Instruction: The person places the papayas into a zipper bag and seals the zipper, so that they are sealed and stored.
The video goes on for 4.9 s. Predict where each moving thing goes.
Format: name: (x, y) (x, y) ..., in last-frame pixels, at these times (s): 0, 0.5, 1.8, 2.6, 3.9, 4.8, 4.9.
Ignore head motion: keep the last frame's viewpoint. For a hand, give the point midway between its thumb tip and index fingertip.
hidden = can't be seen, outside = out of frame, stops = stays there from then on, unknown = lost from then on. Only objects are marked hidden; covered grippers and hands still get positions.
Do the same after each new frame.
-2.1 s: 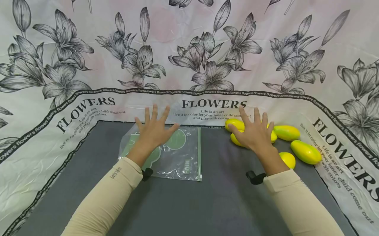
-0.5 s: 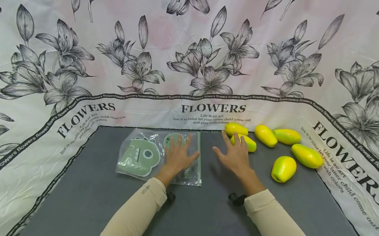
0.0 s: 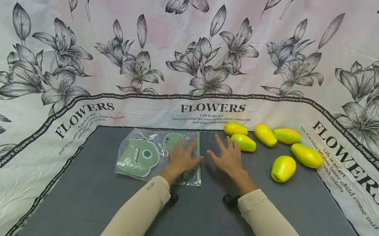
right hand: (215, 143) (213, 145) (203, 153) stops

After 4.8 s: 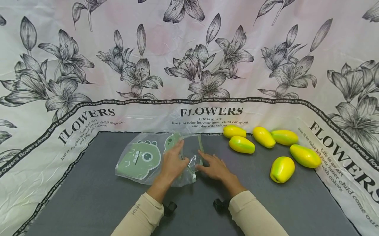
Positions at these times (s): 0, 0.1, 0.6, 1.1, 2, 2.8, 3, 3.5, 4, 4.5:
yellow-green papaya: (242, 146) (242, 146) (242, 146) (242, 146) (242, 146) (239, 144) (239, 145) (239, 147) (233, 145) (220, 144)
right hand: (200, 157) (200, 157) (207, 150) (223, 137) (250, 133) (249, 143) (250, 144) (251, 144) (246, 143) (234, 142)

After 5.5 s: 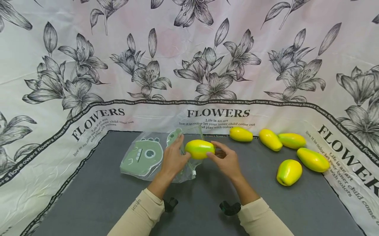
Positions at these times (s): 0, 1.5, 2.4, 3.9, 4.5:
yellow-green papaya: (200, 149) (190, 156) stops
right hand: (212, 147) (205, 154) (230, 151) (299, 156) (300, 161)

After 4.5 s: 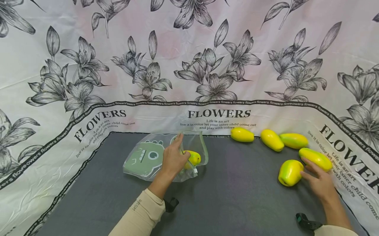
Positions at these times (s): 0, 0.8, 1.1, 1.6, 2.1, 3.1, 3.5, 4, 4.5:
yellow-green papaya: (291, 173) (287, 173) (284, 172) (280, 162) (275, 155) (237, 150) (221, 151) (211, 153) (202, 155)
right hand: (302, 161) (294, 166) (294, 167) (292, 160) (289, 155) (251, 148) (234, 149) (224, 150) (214, 152)

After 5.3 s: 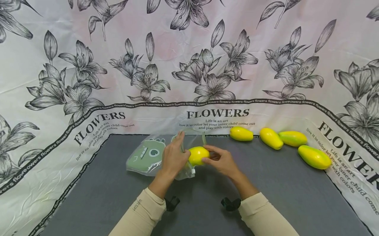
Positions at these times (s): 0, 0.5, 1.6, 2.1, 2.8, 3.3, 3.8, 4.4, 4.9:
yellow-green papaya: (197, 156) (193, 158) (186, 165) stops
right hand: (206, 153) (202, 155) (199, 160) (207, 155) (230, 150) (251, 145) (277, 141) (309, 139) (321, 142)

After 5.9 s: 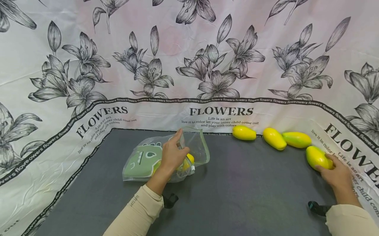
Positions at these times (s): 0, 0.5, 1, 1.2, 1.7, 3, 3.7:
long yellow-green papaya: (319, 159) (318, 162) (313, 157) (308, 154) (289, 151) (226, 149) (202, 150)
right hand: (324, 158) (331, 161) (327, 160) (322, 158) (305, 153) (243, 149) (217, 148)

